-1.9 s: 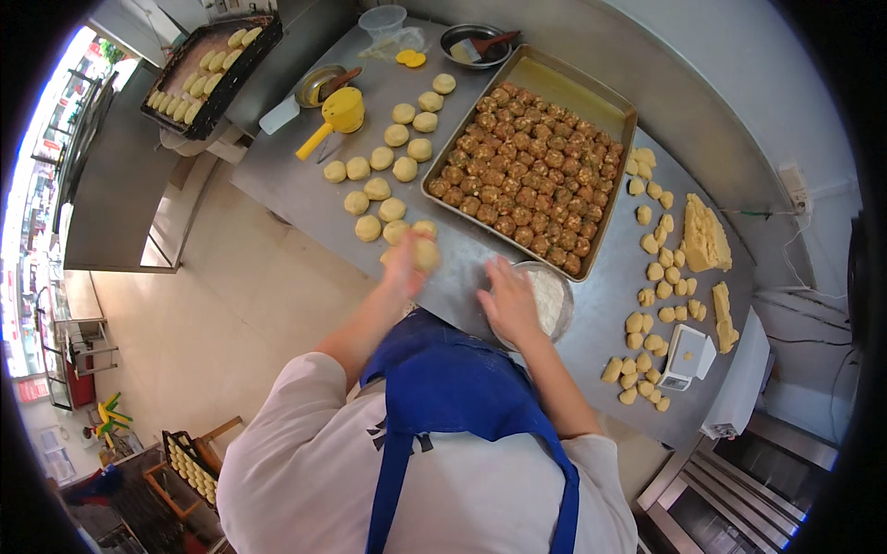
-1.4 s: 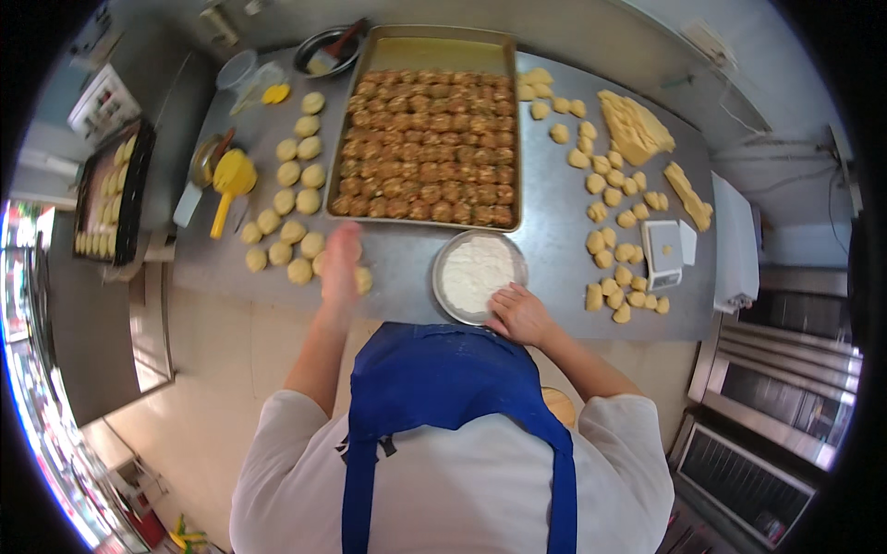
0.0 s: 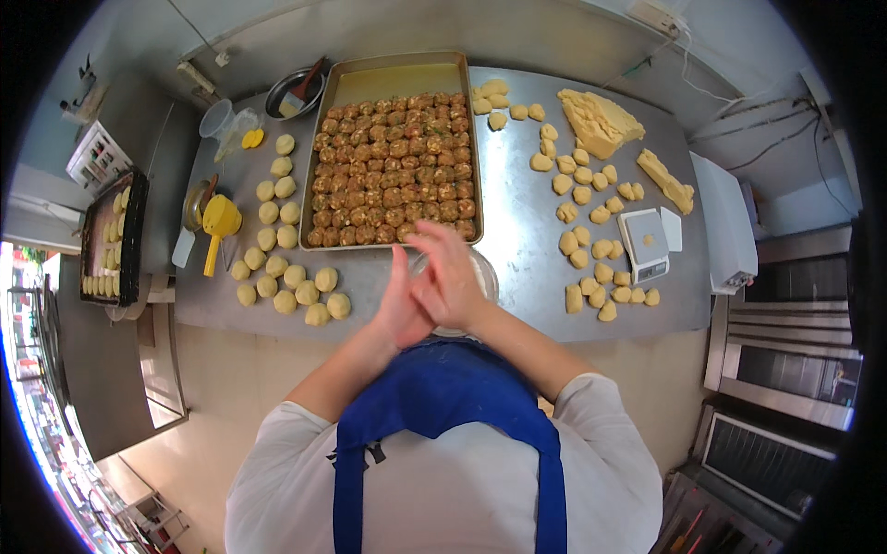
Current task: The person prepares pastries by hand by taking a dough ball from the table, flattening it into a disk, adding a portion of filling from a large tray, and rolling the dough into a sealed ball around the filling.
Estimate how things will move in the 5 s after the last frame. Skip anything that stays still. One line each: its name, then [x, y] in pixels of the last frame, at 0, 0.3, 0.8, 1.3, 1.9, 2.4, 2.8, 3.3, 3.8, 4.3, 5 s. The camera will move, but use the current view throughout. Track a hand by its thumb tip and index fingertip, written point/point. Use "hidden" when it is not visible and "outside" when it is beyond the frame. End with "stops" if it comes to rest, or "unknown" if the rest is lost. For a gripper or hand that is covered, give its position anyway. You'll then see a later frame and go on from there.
yellow dough piece: hidden [415, 303] [416, 313] [389, 260] [383, 259] [392, 267] [429, 269] [416, 283] [414, 270] [407, 257] [404, 256]
brown filling ball: hidden hidden hidden hidden hidden [410, 232] [439, 268] [425, 276] [420, 265] [411, 258] hidden
left hand: [385, 242]/[445, 241] [368, 229]/[434, 216] [373, 252]/[430, 253] [333, 234]/[398, 216] [379, 268]/[392, 263] [395, 268]/[406, 259] [419, 261]/[441, 256] [403, 260]/[426, 251] [403, 258]/[426, 240] [399, 251]/[411, 222] [406, 255]/[410, 227]
right hand: [407, 295]/[409, 251] [395, 259]/[384, 230] [390, 261]/[375, 251] [409, 279]/[405, 253] [427, 137]/[436, 124] [413, 233]/[409, 204] [421, 289]/[428, 254] [415, 280]/[413, 249] [417, 270]/[407, 245] [414, 246]/[403, 231] [411, 246]/[398, 240]

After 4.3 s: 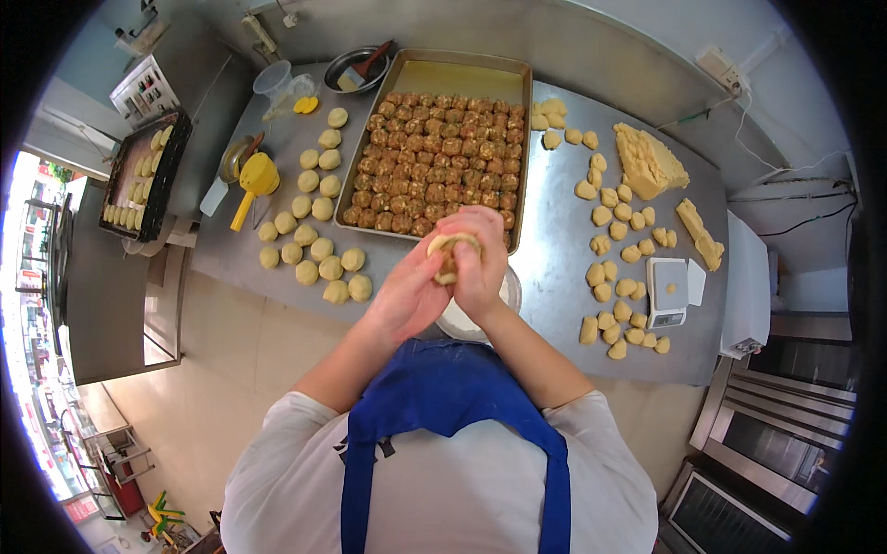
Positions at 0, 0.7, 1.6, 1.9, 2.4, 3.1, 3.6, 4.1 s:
yellow dough piece: [452, 256] [446, 254] [444, 247] [464, 259] [439, 263] [412, 285] [281, 250] [284, 181]
brown filling ball: [449, 258] hidden [447, 246] [467, 259] hidden hidden hidden hidden
left hand: [439, 248]/[456, 223] [444, 253]/[452, 226] [446, 245]/[459, 225] [455, 253]/[463, 225] [405, 229]/[460, 224] [406, 247]/[426, 242] [263, 239]/[278, 233] [403, 235]/[424, 239]
right hand: [455, 246]/[447, 229] [452, 246]/[440, 238] [463, 246]/[447, 236] [470, 243]/[452, 235] [432, 275]/[436, 235] [414, 282]/[399, 259] [455, 310]/[462, 277] [468, 341]/[478, 313]

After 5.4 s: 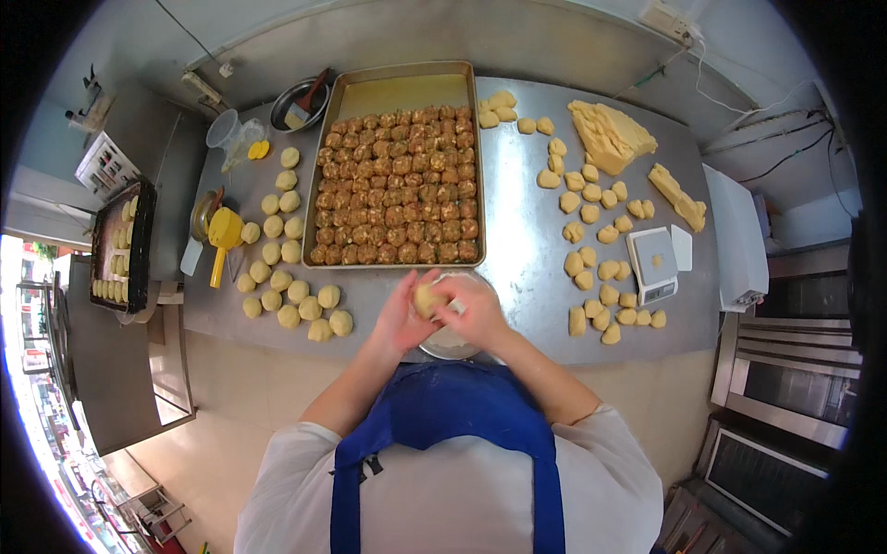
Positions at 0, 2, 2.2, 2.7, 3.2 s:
yellow dough piece: [430, 298] [389, 303] [398, 302] [411, 299] [429, 291]
brown filling ball: hidden hidden hidden [409, 257] [427, 288]
left hand: [415, 277]/[438, 272] [382, 290]/[392, 285] [388, 293]/[398, 290] [393, 283]/[410, 277] [407, 282]/[430, 275]
right hand: [444, 296]/[444, 275] [435, 172]/[443, 154] [435, 175]/[441, 157] [408, 265]/[413, 238] [417, 312]/[435, 281]

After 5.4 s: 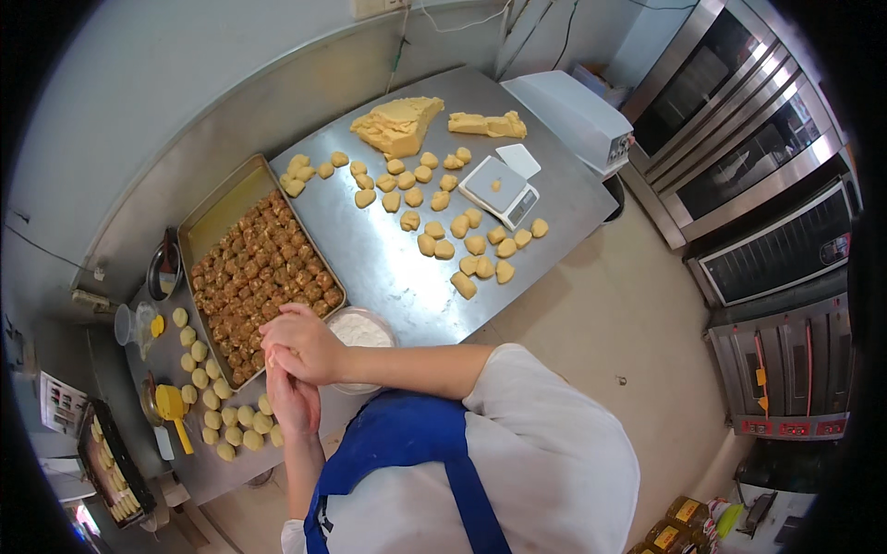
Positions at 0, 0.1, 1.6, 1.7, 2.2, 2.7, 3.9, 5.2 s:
yellow dough piece: hidden hidden [290, 345] [293, 355] [289, 364] [286, 372] [307, 406] [242, 453]
left hand: [271, 352]/[277, 325] [271, 348]/[278, 322] [291, 350]/[282, 324] [287, 358]/[280, 332] [254, 369]/[274, 341] [251, 365]/[274, 340] [279, 392]/[308, 373] [298, 364]/[322, 345]
right hand: [278, 347]/[274, 346] [278, 341]/[274, 340] [290, 340]/[266, 334] [280, 356]/[261, 351] [281, 406]/[257, 395] [283, 384]/[255, 361] [291, 404]/[286, 399] [345, 330]/[341, 327]

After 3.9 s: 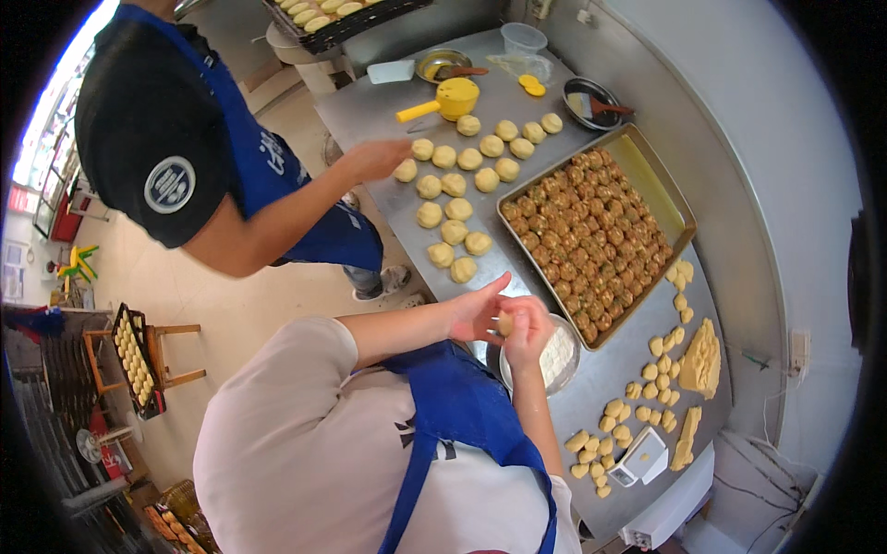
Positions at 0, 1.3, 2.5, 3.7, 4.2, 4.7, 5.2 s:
yellow dough piece: [504, 324] [409, 199] stops
yellow dough piece: hidden hidden [543, 351] [523, 359] [531, 345] [514, 278] [478, 285]
left hand: [506, 276]/[525, 310] [529, 295]/[544, 318] [485, 287]/[499, 296] [545, 274]/[570, 306] [560, 292]/[575, 310] [504, 240]/[528, 259] [486, 274]/[489, 277]
right hand: [511, 310]/[512, 299] [567, 354]/[570, 350] [548, 358]/[557, 352] [561, 318]/[564, 310] [558, 303]/[560, 288] [537, 246]/[547, 232] [564, 165]/[578, 157]

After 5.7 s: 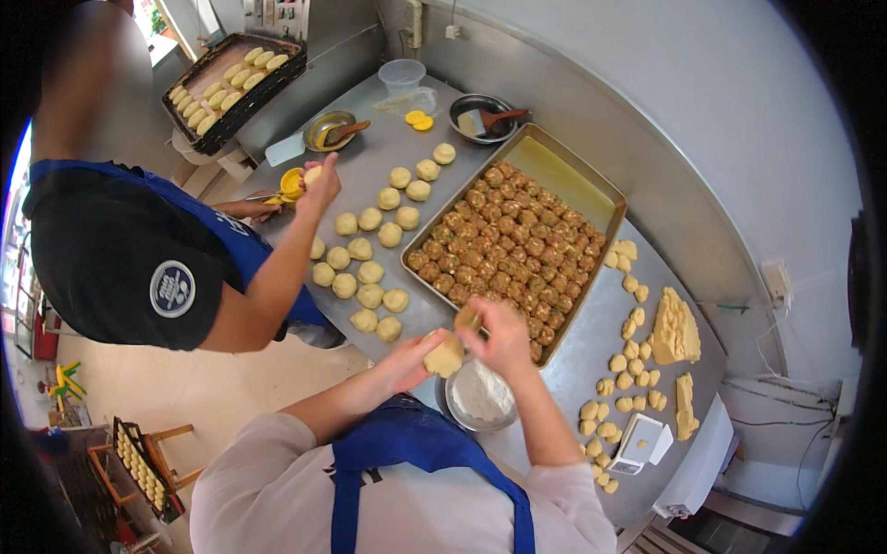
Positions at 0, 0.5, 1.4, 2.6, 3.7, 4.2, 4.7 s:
yellow dough piece: [443, 355] [529, 386] hidden [524, 362] hidden [514, 378] [486, 363]
brown filling ball: [467, 320] hidden hidden [525, 360] hidden hidden hidden
left hand: [443, 338]/[454, 339] [538, 382]/[543, 386] [514, 343]/[525, 344] [519, 356]/[531, 336] [506, 373]/[520, 339] [499, 335]/[533, 341] [493, 323]/[518, 335]
right hand: [465, 324]/[479, 294] [518, 391]/[535, 372] [512, 348]/[503, 331] [530, 354]/[522, 335] [529, 378]/[509, 365] [515, 390]/[520, 353] [486, 378]/[493, 352]

